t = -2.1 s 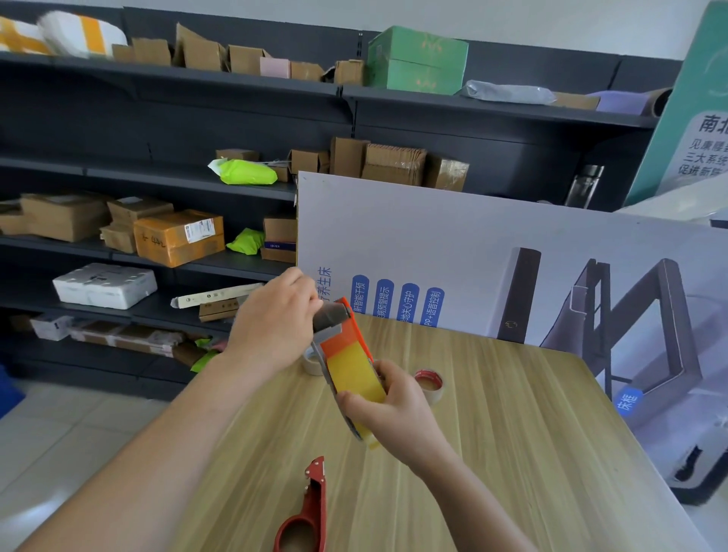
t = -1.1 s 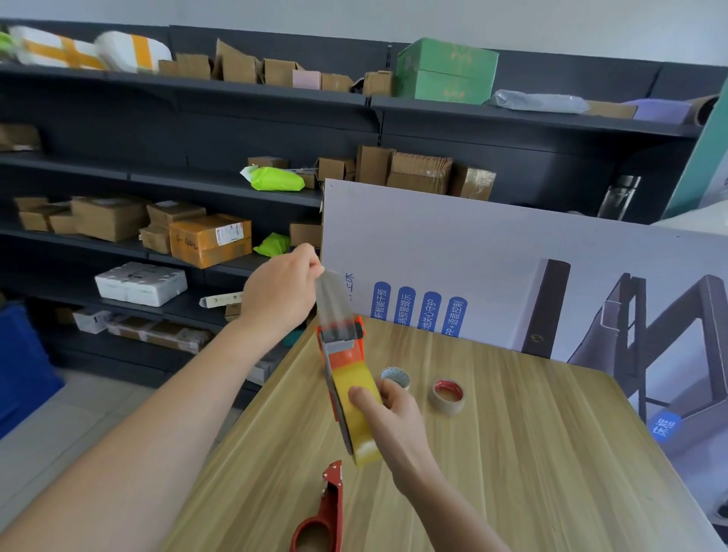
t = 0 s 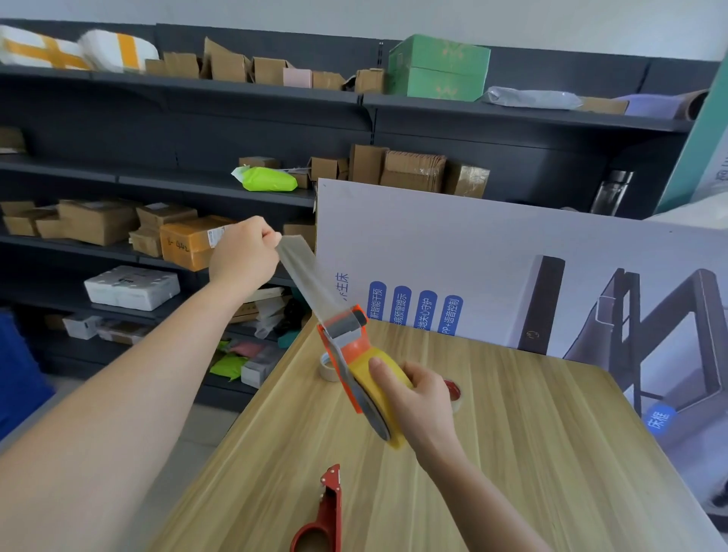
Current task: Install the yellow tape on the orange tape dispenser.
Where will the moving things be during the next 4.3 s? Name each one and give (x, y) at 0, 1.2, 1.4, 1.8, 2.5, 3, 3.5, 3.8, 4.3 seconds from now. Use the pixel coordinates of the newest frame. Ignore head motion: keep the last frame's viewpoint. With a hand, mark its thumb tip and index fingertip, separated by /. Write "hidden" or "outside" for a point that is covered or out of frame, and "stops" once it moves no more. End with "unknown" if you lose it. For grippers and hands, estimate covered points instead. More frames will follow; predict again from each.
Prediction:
orange and grey tape dispenser with yellow tape: (364, 373) (389, 371) (390, 373) (401, 377) (426, 477) outside outside outside outside
left hand: (268, 229)/(270, 243) (331, 366)/(346, 366) (345, 376)/(360, 376) (365, 377)/(380, 386) (401, 489)/(405, 505) outside outside outside outside
right hand: (372, 358)/(382, 382) (412, 337)/(402, 345) (414, 340)/(401, 353) (425, 342)/(413, 355) (440, 447)/(434, 455) (433, 544)/outside outside outside outside

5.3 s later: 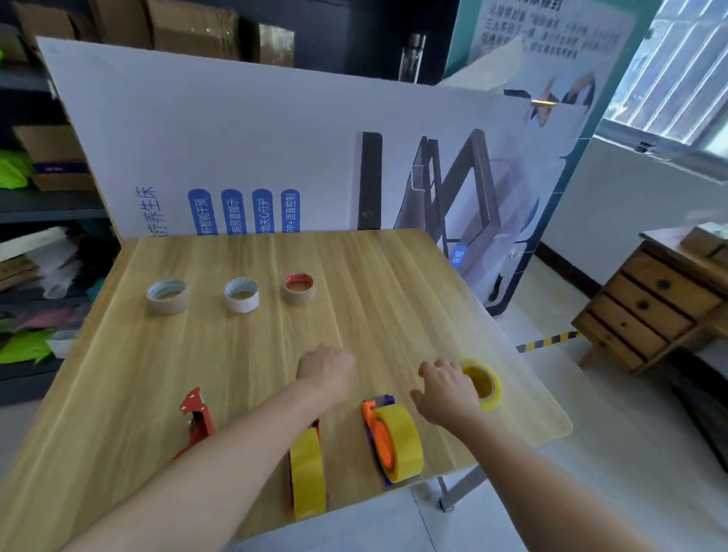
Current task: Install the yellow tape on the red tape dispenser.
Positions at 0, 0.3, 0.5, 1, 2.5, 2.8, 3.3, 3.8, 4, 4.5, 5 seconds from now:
yellow tape roll: (479, 384) (465, 384) (465, 391) (457, 403) (393, 286) (335, 284) (261, 291) (233, 289) (214, 288) (98, 264) (99, 254)
left hand: (335, 371)/(339, 368) (399, 359)/(399, 358) (427, 359)/(426, 359) (456, 374)/(446, 371) (402, 231)/(390, 261) (351, 232)/(341, 248) (227, 227)/(255, 256) (212, 219)/(234, 265) (159, 212)/(222, 261) (18, 184)/(56, 226) outside/(35, 190)
right hand: (411, 385)/(421, 370) (467, 384)/(470, 374) (492, 379)/(489, 373) (489, 383)/(496, 384) (425, 254)/(411, 270) (360, 251)/(340, 262) (261, 278)/(231, 268) (232, 274)/(193, 264) (199, 275)/(162, 263) (26, 241)/outside (10, 214)/(12, 221)

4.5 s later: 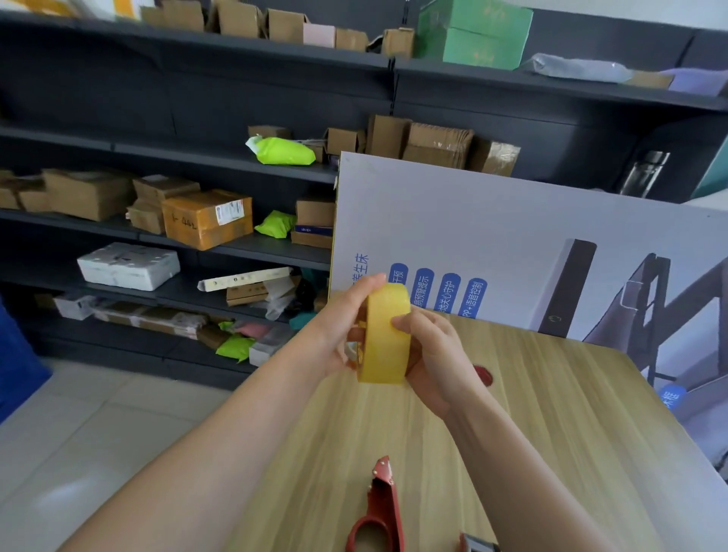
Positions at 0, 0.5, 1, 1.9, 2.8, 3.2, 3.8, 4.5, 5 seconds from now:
red tape dispenser: (379, 512) (379, 512) (379, 512) (379, 512) (379, 512) (379, 512) (382, 522) (393, 519) (395, 522)
yellow tape roll: (384, 333) (368, 317) (397, 317) (410, 330) (411, 337) (382, 425) (350, 527) (372, 530) (387, 539)
left hand: (390, 277)/(392, 308) (370, 271)/(377, 275) (392, 261)/(405, 291) (398, 269)/(401, 279) (403, 325)/(397, 330) (370, 405)/(383, 384) (358, 488)/(359, 489) (378, 488)/(375, 499) (390, 495)/(384, 503)
right hand: (390, 321)/(372, 309) (375, 296)/(363, 296) (400, 292)/(380, 297) (386, 322)/(395, 309) (370, 361)/(385, 343) (385, 399)/(386, 372) (390, 503)/(399, 509) (412, 501)/(404, 507) (418, 497)/(406, 500)

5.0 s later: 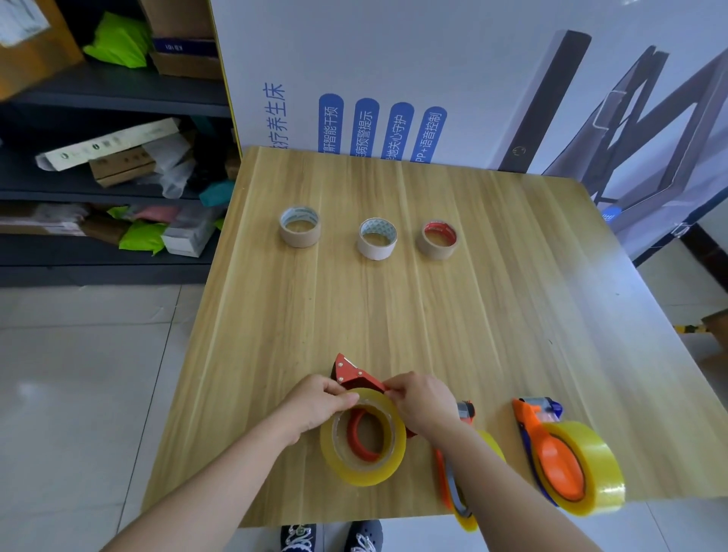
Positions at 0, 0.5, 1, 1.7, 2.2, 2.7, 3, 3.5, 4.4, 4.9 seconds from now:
red tape dispenser: (369, 410) (366, 410) (355, 407) (328, 395) (214, 297) hidden hidden hidden hidden hidden
yellow tape roll: (363, 436) (355, 437) (339, 435) (306, 387) (297, 326) (297, 299) (302, 295) (285, 292) (291, 331) (288, 310)
left hand: (360, 394)/(355, 401) (354, 397)/(351, 398) (331, 398)/(324, 392) (266, 336)/(305, 352) (258, 244)/(257, 226) (243, 187)/(241, 164) (243, 184)/(228, 145) (272, 229)/(260, 231) (170, 56)/(170, 76) outside
right hand: (391, 387)/(377, 389) (386, 390)/(376, 391) (369, 390)/(367, 375) (307, 410)/(313, 407) (299, 333)/(286, 323) (278, 301)/(273, 279) (290, 266)/(276, 270) (266, 278)/(274, 279) (258, 288)/(271, 302) (259, 270)/(270, 282)

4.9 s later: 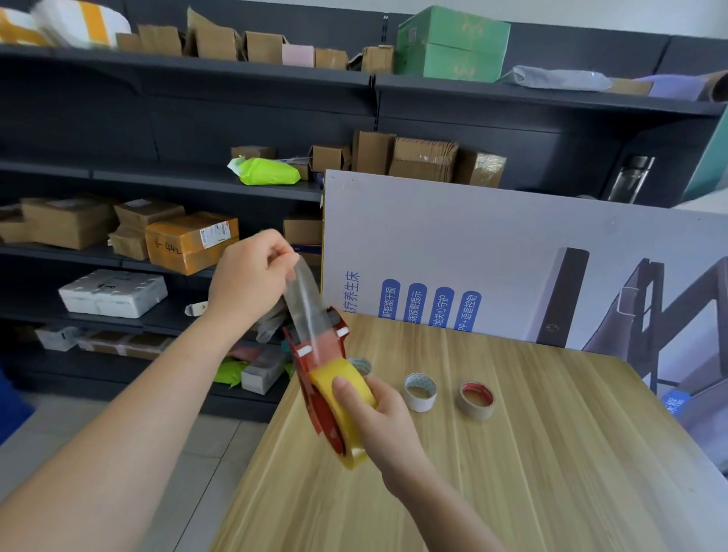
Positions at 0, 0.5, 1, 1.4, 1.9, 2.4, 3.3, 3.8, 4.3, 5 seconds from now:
red tape dispenser: (322, 378) (328, 360) (331, 371) (334, 361) (337, 364) (347, 367) (355, 360) (368, 362) (380, 434) outside
yellow tape roll: (344, 411) (346, 385) (356, 397) (360, 389) (367, 389) (373, 384) (375, 375) (386, 369) (392, 424) outside
left hand: (290, 250)/(292, 261) (280, 236)/(282, 247) (267, 231)/(271, 241) (258, 246)/(262, 253) (259, 271)/(262, 281) (286, 344)/(290, 339) (348, 364)/(365, 369) (359, 369)/(378, 376) (374, 442)/(388, 451) outside
right hand: (334, 382)/(336, 394) (330, 376)/(346, 390) (347, 365)/(359, 392) (352, 376)/(358, 394) (367, 367)/(371, 385) (381, 349)/(376, 364) (394, 333)/(384, 341) (406, 327)/(404, 335) (394, 393)/(391, 398) outside

